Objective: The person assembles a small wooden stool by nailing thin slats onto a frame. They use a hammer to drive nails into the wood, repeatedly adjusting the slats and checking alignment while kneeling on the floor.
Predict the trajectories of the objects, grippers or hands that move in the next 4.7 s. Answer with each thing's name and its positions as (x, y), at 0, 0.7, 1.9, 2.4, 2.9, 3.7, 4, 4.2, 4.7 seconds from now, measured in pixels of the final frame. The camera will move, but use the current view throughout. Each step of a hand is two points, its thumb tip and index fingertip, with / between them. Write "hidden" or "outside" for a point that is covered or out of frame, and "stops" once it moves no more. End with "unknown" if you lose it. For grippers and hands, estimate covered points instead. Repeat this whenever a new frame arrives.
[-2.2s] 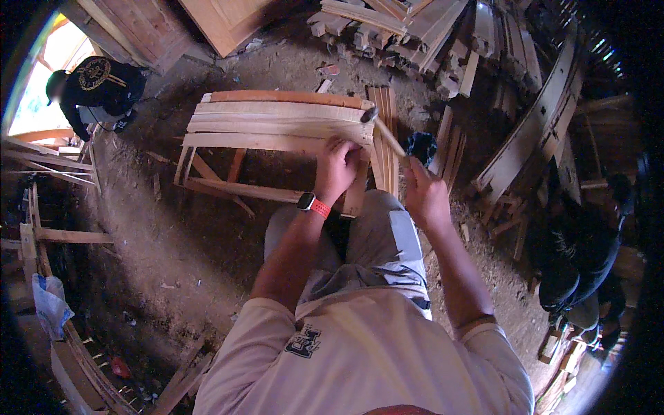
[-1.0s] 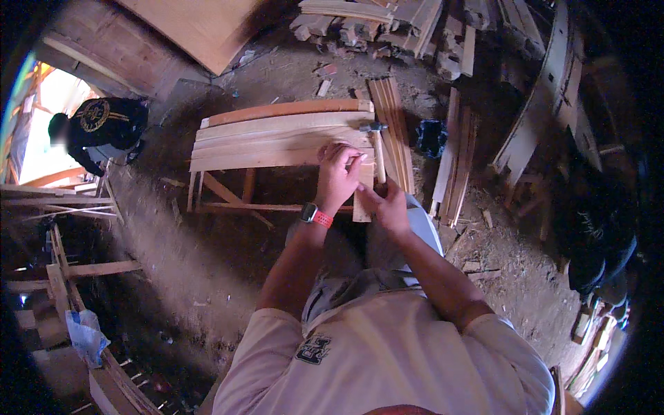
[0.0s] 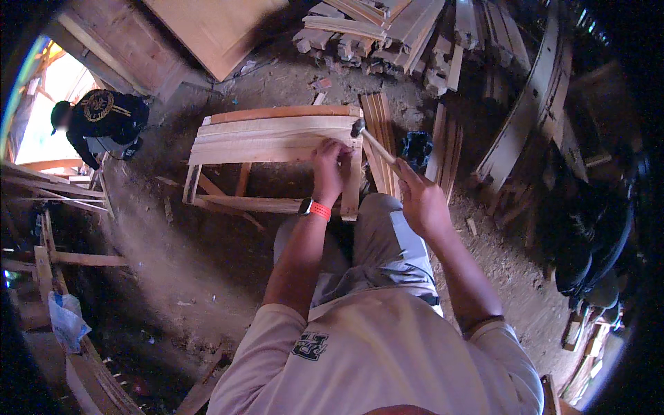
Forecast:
wooden-handled hammer: (379, 148) (385, 138) (412, 160) (393, 165) (393, 134) (379, 152) (407, 121) (380, 150) (410, 138)
left hand: (349, 154)/(348, 153) (354, 153)/(351, 154) (341, 161)/(340, 132) (316, 145)/(325, 117) stops
right hand: (404, 183)/(402, 162) (408, 181)/(405, 160) (424, 197)/(427, 182) (413, 203)/(414, 186) (408, 183)/(408, 161) (412, 186)/(409, 167) (420, 176)/(423, 150) (411, 185)/(409, 163) (423, 186)/(424, 158)

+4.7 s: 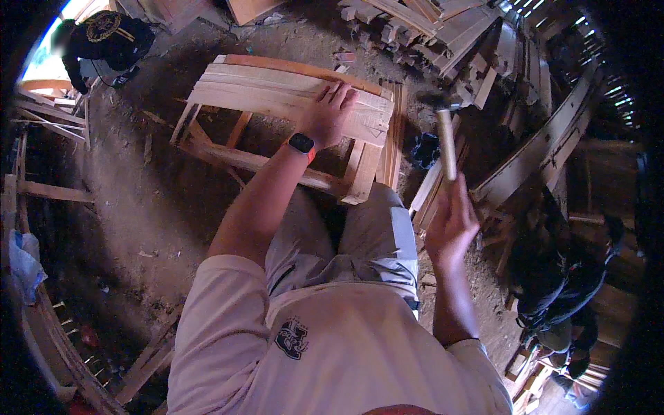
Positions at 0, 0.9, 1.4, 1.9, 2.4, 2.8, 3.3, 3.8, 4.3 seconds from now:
wooden-handled hammer: (447, 143) (486, 148) (405, 154) (409, 153) (468, 140) (458, 138) (481, 150) (400, 154) (451, 141)
right hand: (444, 194)/(456, 168) (459, 195)/(472, 175) (422, 198)/(426, 178) (423, 201)/(428, 180) (451, 193)/(460, 173) (451, 188)/(459, 171) (447, 193)/(454, 171) (418, 195)/(421, 176) (440, 189)/(449, 170)

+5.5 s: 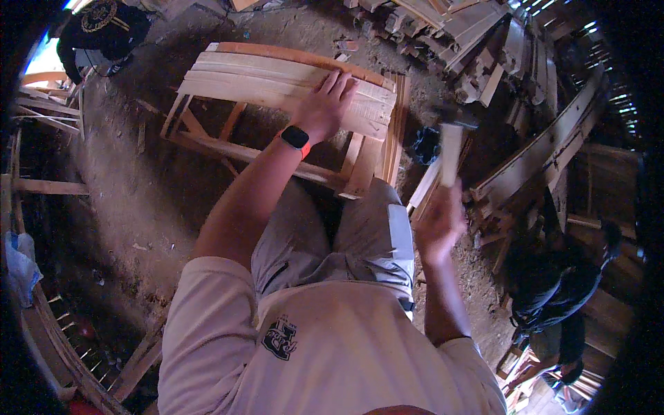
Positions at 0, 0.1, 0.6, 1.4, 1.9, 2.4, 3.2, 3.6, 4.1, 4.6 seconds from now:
wooden-handled hammer: (450, 151) (399, 149) (438, 136) (453, 163) (438, 264) (427, 266) stops
thin wooden slat: hidden hidden hidden hidden hidden hidden (447, 181) (444, 176) (452, 179) (309, 74)
left hand: (340, 104)/(355, 81) (342, 104)/(357, 80) (339, 104)/(353, 83) (334, 108)/(353, 81) (351, 157)/(341, 142) (353, 156)/(347, 154) (356, 163)/(348, 159) (361, 163)/(344, 154) (368, 159)/(352, 154) (260, 150)/(257, 136)
right hand: (432, 193)/(440, 175) (415, 193)/(418, 178) (433, 188)/(441, 166) (434, 197)/(440, 184) (418, 266)/(413, 271) (398, 273)/(399, 276) (409, 213)/(419, 219) (410, 212)/(420, 217) (436, 214)/(436, 214) (410, 226)/(411, 223)

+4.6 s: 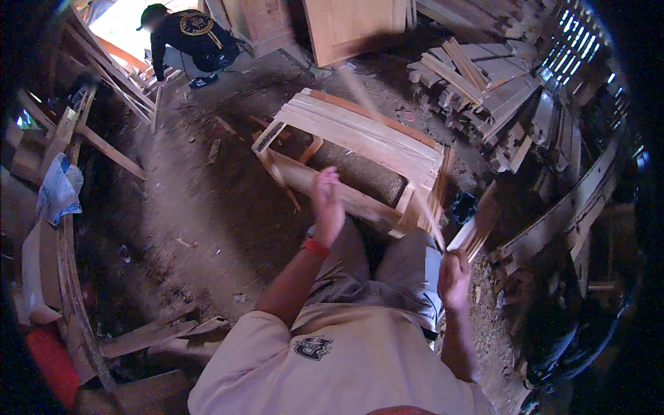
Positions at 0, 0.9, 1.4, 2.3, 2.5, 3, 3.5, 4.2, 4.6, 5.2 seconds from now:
thin wooden slat: (382, 130) (345, 166) (354, 165) (355, 165) (362, 164) (349, 159) (342, 159) (348, 162) stops
left hand: (335, 180)/(333, 169) (309, 126)/(298, 110) (306, 126)/(293, 110) (301, 125)/(281, 106) (327, 138)/(318, 113) (384, 177)/(399, 154) (270, 132)/(254, 125) (267, 130)/(261, 126) stops
right hand: (445, 262)/(446, 259) (409, 218)/(410, 194) (416, 202)/(431, 188) (415, 198)/(429, 195) (413, 199)/(427, 199) (411, 197)/(417, 197) (414, 195)/(425, 199) stops

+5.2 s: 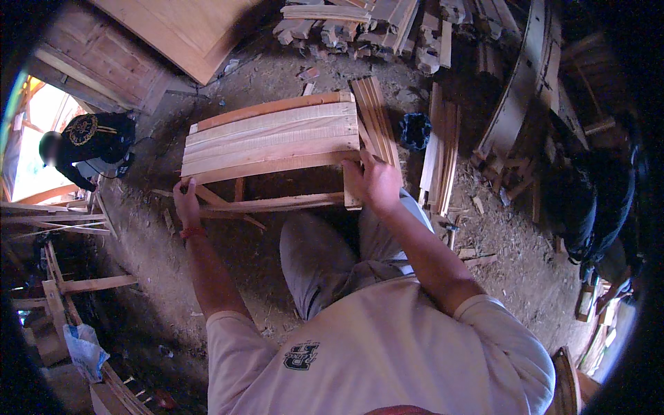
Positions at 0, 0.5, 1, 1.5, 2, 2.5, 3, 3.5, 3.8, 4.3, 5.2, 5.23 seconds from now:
thin wooden slat: (270, 165) (271, 166) (271, 163) (265, 167) (260, 179) (263, 183) (265, 169) (263, 163) stops
small metal nail: hidden hidden hidden hidden hidden hidden (405, 140) (364, 150) (371, 153) (359, 144) (353, 143) (353, 143)
left hand: (191, 180)/(182, 181) (193, 180)/(185, 180) (196, 176)/(188, 176) (317, 168)/(308, 137) (317, 175)/(309, 143) (320, 179)/(313, 146) (324, 167)/(313, 136) (324, 162)/(315, 134) stops
right hand: (344, 164)/(360, 157) (345, 162)/(361, 157) (347, 185)/(351, 158) (342, 188)/(347, 156) (413, 139)/(413, 141) (420, 136)/(420, 137) (410, 140)/(411, 139) (368, 151)/(371, 142) (374, 150)/(373, 138) (362, 147)/(360, 139) (358, 144)/(357, 135) (358, 144)/(357, 136)

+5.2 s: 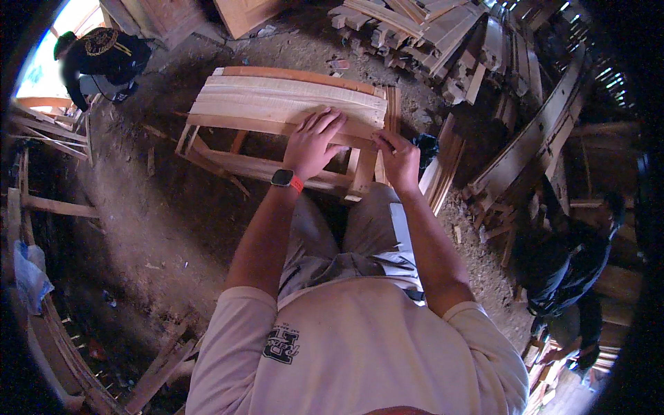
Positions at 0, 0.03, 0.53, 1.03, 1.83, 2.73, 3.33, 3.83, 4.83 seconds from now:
wooden-handled hammer: (431, 265) (431, 265) (431, 265) (431, 265) (431, 265) (431, 265) (432, 263) (431, 171) (412, 155)
left hand: (344, 146)/(343, 117) (345, 146)/(343, 117) (344, 146)/(344, 117) (344, 147)/(343, 117) (357, 139)/(365, 123) (364, 144)/(362, 133) (366, 142)/(363, 129) (373, 144)/(369, 126) (374, 145)/(371, 128)
right hand: (378, 140)/(380, 132) (378, 140)/(380, 132) (381, 141)/(381, 133) (379, 141)/(379, 133) (377, 144)/(376, 136) (429, 237)/(433, 235) (420, 275)/(418, 278) (434, 208)/(439, 191) (424, 200)/(427, 185)

